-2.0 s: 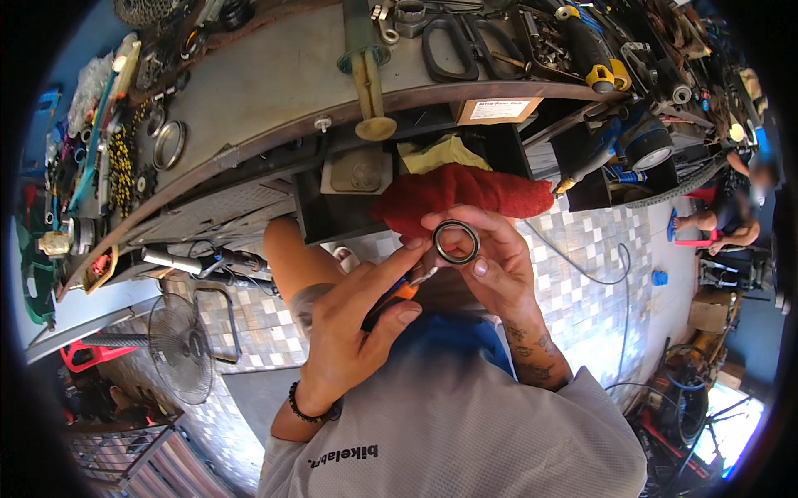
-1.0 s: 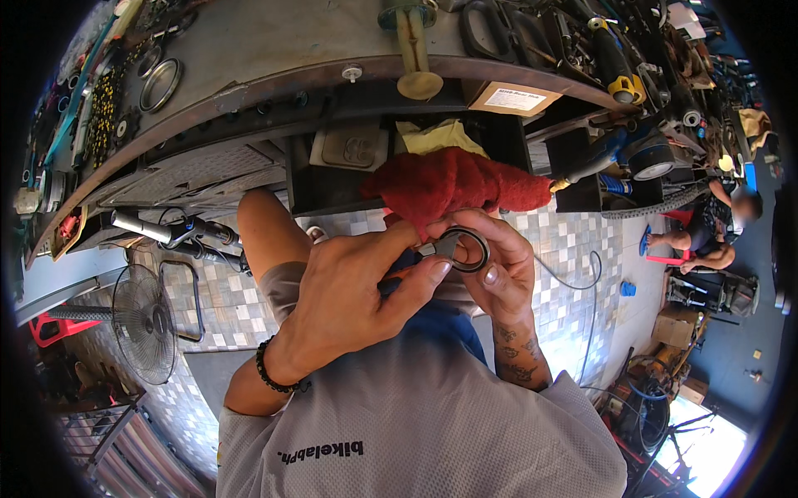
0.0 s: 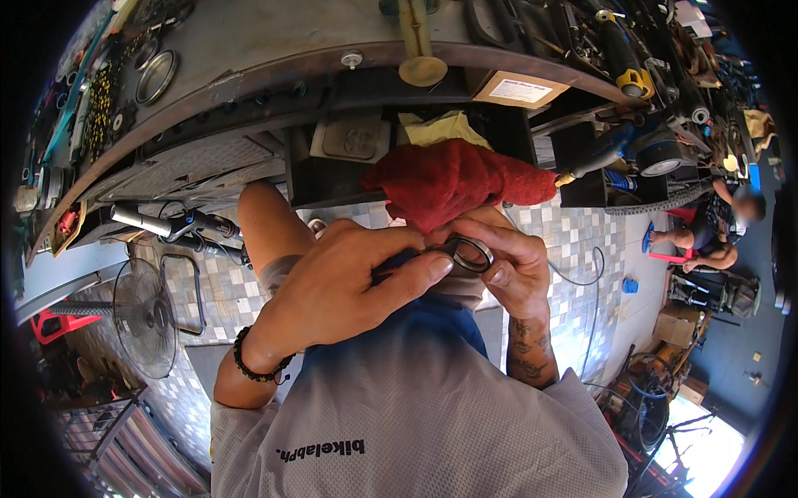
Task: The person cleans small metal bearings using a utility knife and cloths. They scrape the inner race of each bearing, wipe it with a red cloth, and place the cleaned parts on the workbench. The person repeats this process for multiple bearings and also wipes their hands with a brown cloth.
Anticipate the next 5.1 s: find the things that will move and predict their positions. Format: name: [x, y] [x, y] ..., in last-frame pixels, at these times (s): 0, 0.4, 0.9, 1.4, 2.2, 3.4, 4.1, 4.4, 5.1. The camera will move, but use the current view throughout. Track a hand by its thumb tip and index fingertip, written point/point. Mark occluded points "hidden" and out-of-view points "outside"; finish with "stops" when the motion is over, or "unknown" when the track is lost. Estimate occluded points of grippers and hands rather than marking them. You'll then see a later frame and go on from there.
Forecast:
blue and orange utility knife: [401, 260] [406, 259] [414, 259] [411, 262] [395, 260] [376, 265] stops
left hand: [443, 266]/[416, 269] [446, 269]/[415, 266] [441, 259]/[414, 250] [439, 268]/[413, 260] [439, 265]/[411, 273] [430, 256]/[408, 296] [436, 255]/[408, 296] [432, 255]/[405, 300] [434, 251]/[408, 294]
right hand: [484, 280]/[451, 221] [481, 281]/[457, 214] [489, 288]/[454, 206] [494, 283]/[450, 211] [491, 270]/[448, 216] [502, 270]/[442, 210] [482, 284]/[434, 218] [503, 267]/[447, 210] [502, 271]/[448, 215]

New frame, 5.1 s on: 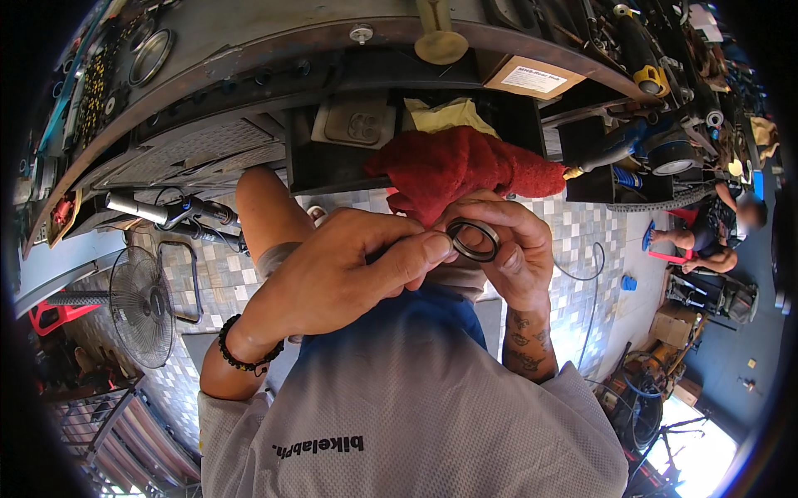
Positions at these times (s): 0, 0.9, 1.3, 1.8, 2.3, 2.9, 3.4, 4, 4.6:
blue and orange utility knife: [379, 254] [394, 246] [412, 247] [409, 253] [411, 251] [409, 251] [414, 248] [420, 245] [419, 251]
left hand: [442, 242]/[412, 286] [439, 240]/[405, 274] [450, 252]/[419, 242] [446, 255]/[417, 236] [447, 251]/[420, 247] [444, 254]/[409, 271] [442, 238]/[396, 287] [458, 245]/[421, 239] [456, 246]/[419, 237]
right hand: [513, 265]/[457, 205] [487, 249]/[453, 200] [487, 255]/[451, 194] [488, 265]/[464, 184] [497, 268]/[472, 201] [506, 260]/[456, 202] [494, 251]/[458, 204] [481, 257]/[468, 198] [483, 262]/[468, 198]

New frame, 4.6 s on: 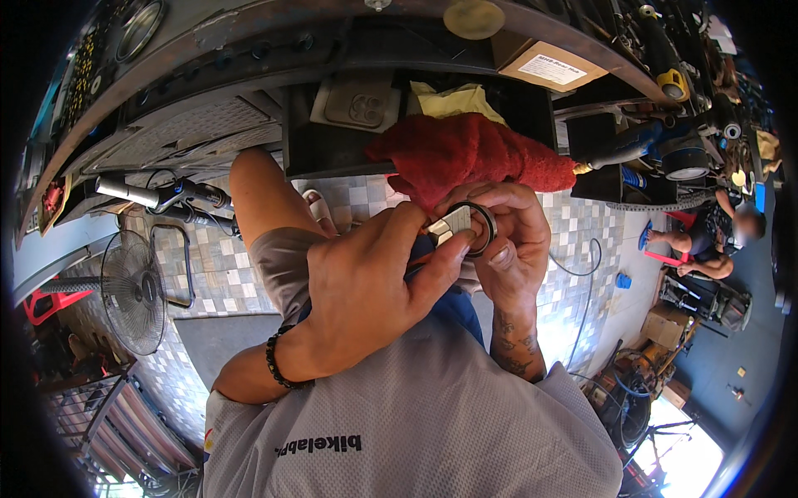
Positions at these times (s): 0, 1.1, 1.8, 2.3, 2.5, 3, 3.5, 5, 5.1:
blue and orange utility knife: [423, 244] [423, 259] [416, 251] [422, 257] [418, 262] [403, 239] [361, 266] [222, 216] [222, 217]
small metal ring bearing: [470, 228] [461, 233] [457, 236] [457, 246] [456, 260] [446, 237] [470, 245] hidden hidden
left hand: [463, 241]/[423, 228] [466, 263]/[413, 244] [456, 251]/[407, 240] [463, 265]/[413, 232] [462, 272]/[417, 236] [446, 250]/[398, 209] [401, 307]/[344, 223] [218, 233]/[219, 194] [219, 230]/[221, 194]
right hand: [492, 259]/[478, 189] [492, 251]/[455, 197] [485, 256]/[454, 199] [486, 224]/[435, 219] [471, 221]/[430, 230] [455, 261]/[442, 200] [508, 265]/[445, 209] unknown

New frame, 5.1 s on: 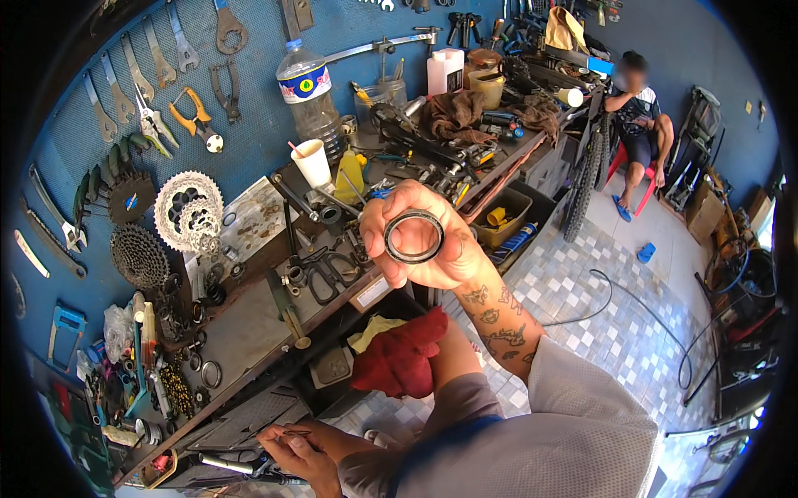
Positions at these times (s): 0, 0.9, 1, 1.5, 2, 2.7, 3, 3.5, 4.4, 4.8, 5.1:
blue and orange utility knife: [289, 435] [290, 432] [291, 432] [291, 433] [246, 390] [196, 328] [199, 345] [176, 339] [331, 472] [337, 463] [338, 460]
small metal ring bearing: [414, 237] [413, 225] [414, 224] [416, 224] [421, 234] [380, 344] [378, 345] [377, 370] [225, 316] stops
left hand: [288, 435]/[286, 429] [290, 435]/[286, 428] [288, 435]/[285, 426] [290, 436]/[287, 427] [293, 437]/[281, 430] [209, 323]/[188, 321] [215, 346]/[193, 342] [191, 349]/[165, 339] [343, 470]/[335, 472] [349, 461]/[341, 462] [350, 458]/[341, 459]
right hand: [470, 238]/[380, 199] [461, 224]/[375, 196] [467, 223]/[378, 193] [469, 222]/[381, 192] [459, 236]/[376, 214] [387, 360]/[377, 332] [385, 361]/[376, 332] [382, 387]/[357, 346] [226, 343]/[204, 327] [226, 376]/[202, 354] [224, 376]/[205, 350]

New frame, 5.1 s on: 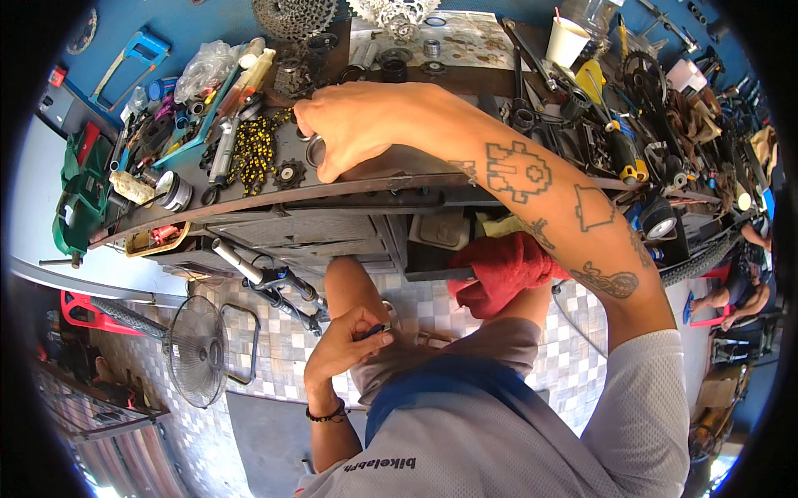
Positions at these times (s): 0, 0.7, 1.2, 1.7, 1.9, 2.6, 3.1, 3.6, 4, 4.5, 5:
blue and orange utility knife: [373, 331] [364, 227] [385, 228] [386, 226] [383, 226] [393, 195] [381, 213] [384, 225] [390, 224] [379, 221] [393, 223]
larger metal ring bearing: [322, 152] [409, 176] [404, 187] stops
left hand: [389, 336]/[376, 331] [381, 224]/[368, 219] [404, 213]/[389, 210] [404, 210]/[395, 211] [402, 210]/[396, 213] [386, 204]/[400, 220] [392, 203]/[385, 216] [404, 208]/[382, 216] [405, 206]/[384, 212] [400, 211]/[378, 213] [412, 206]/[397, 217]
right hand: [333, 170]/[325, 129] [417, 201]/[409, 151] [415, 193]/[406, 171] [410, 194]/[406, 168] [409, 194]/[406, 167] [410, 199]/[407, 170] [412, 196]/[405, 168] [413, 197]/[405, 170] [413, 196]/[406, 170] [411, 199]/[404, 172] [418, 193]/[409, 171]

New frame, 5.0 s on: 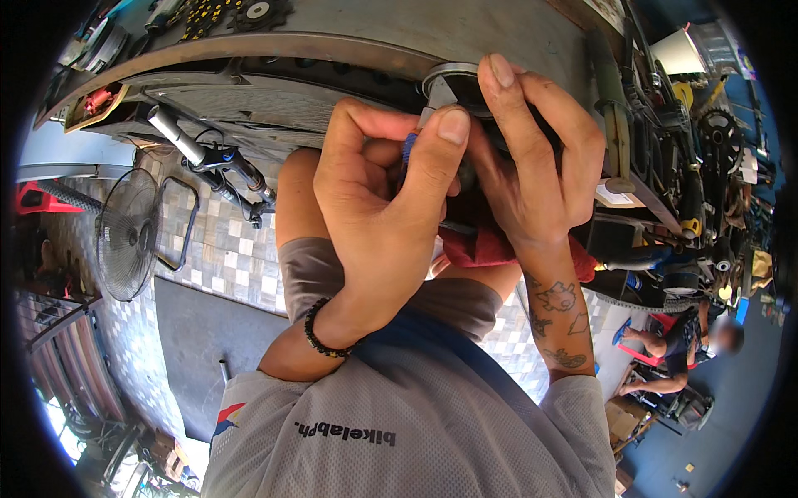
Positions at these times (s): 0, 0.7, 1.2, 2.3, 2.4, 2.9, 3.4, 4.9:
larger metal ring bearing: [456, 90] [455, 86] [455, 88] [459, 95] [459, 95] [458, 93] [458, 93] [450, 122]
left hand: [458, 126]/[421, 132] [461, 115]/[402, 116] [472, 116]/[406, 108] [465, 124]/[402, 113] [467, 125]/[404, 112] [468, 129]/[412, 120] [460, 121]/[406, 119] [461, 139]/[406, 125]
right hand: [462, 107]/[484, 71] [462, 99]/[486, 60] [461, 89]/[487, 60] [477, 106]/[489, 73] [478, 107]/[488, 73] [455, 103]/[482, 69] [449, 105]/[482, 69] [459, 135]/[472, 109]

